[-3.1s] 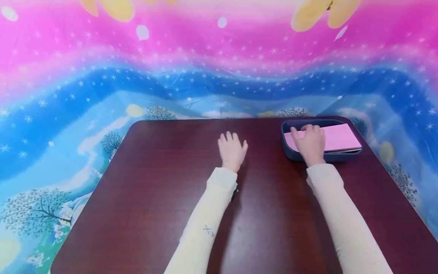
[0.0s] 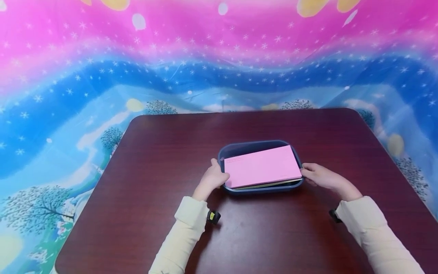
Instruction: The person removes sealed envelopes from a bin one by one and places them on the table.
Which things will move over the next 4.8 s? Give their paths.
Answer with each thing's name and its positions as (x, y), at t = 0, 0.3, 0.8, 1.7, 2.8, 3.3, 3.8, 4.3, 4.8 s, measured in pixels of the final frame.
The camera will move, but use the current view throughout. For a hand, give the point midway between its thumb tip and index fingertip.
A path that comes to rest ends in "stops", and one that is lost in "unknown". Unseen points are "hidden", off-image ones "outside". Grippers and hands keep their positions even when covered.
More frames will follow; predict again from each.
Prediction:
dark blue plastic bin: (261, 167) (252, 168) (249, 165) stops
pink envelope: (262, 166) (252, 167) (249, 164) hidden (257, 145) (283, 123) (281, 132) stops
left hand: (223, 167) (214, 163) (211, 159) stops
right hand: (305, 175) (295, 175) (290, 174) unknown

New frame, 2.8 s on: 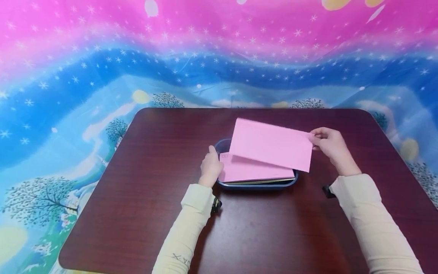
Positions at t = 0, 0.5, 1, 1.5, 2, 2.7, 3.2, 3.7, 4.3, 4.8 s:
pink envelope: (272, 145) (299, 123) (294, 132) stops
right hand: (311, 135) (323, 141) (315, 154) (315, 154) (315, 154) (314, 155) (310, 141) (281, 150) (283, 150) (289, 147)

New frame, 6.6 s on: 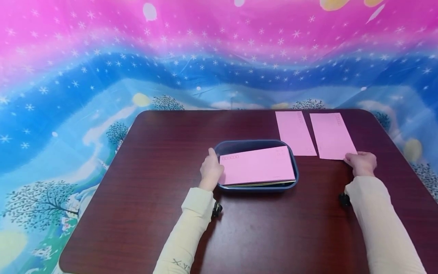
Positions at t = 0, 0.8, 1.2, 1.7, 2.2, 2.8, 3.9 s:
right hand: (350, 155) (351, 154) (349, 153) (351, 151) (343, 138) (277, 146) (271, 149)

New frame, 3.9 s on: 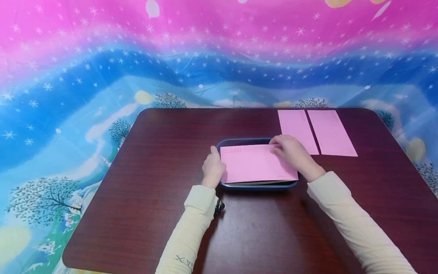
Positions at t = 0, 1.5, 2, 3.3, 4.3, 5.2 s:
pink envelope: (259, 163) (335, 168) (331, 190) (320, 191) (318, 198) (318, 198)
right hand: (274, 147) (362, 179) (352, 200) (339, 203) (324, 182) (281, 147)

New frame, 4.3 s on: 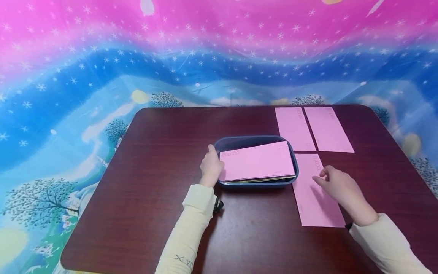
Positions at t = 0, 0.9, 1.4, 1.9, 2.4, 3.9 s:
pink envelope: (257, 161) (257, 161) (257, 162) (256, 161) (259, 160) (306, 170)
right hand: (321, 179) (278, 145) (277, 146) (277, 146) (279, 143) (343, 161)

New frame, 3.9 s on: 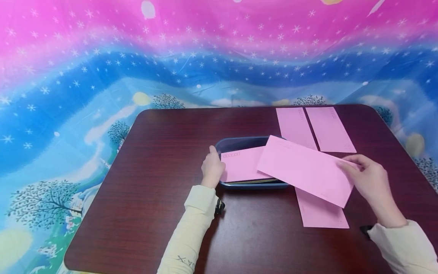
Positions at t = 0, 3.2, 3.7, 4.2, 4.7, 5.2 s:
pink envelope: (307, 170) hidden hidden (362, 190) stops

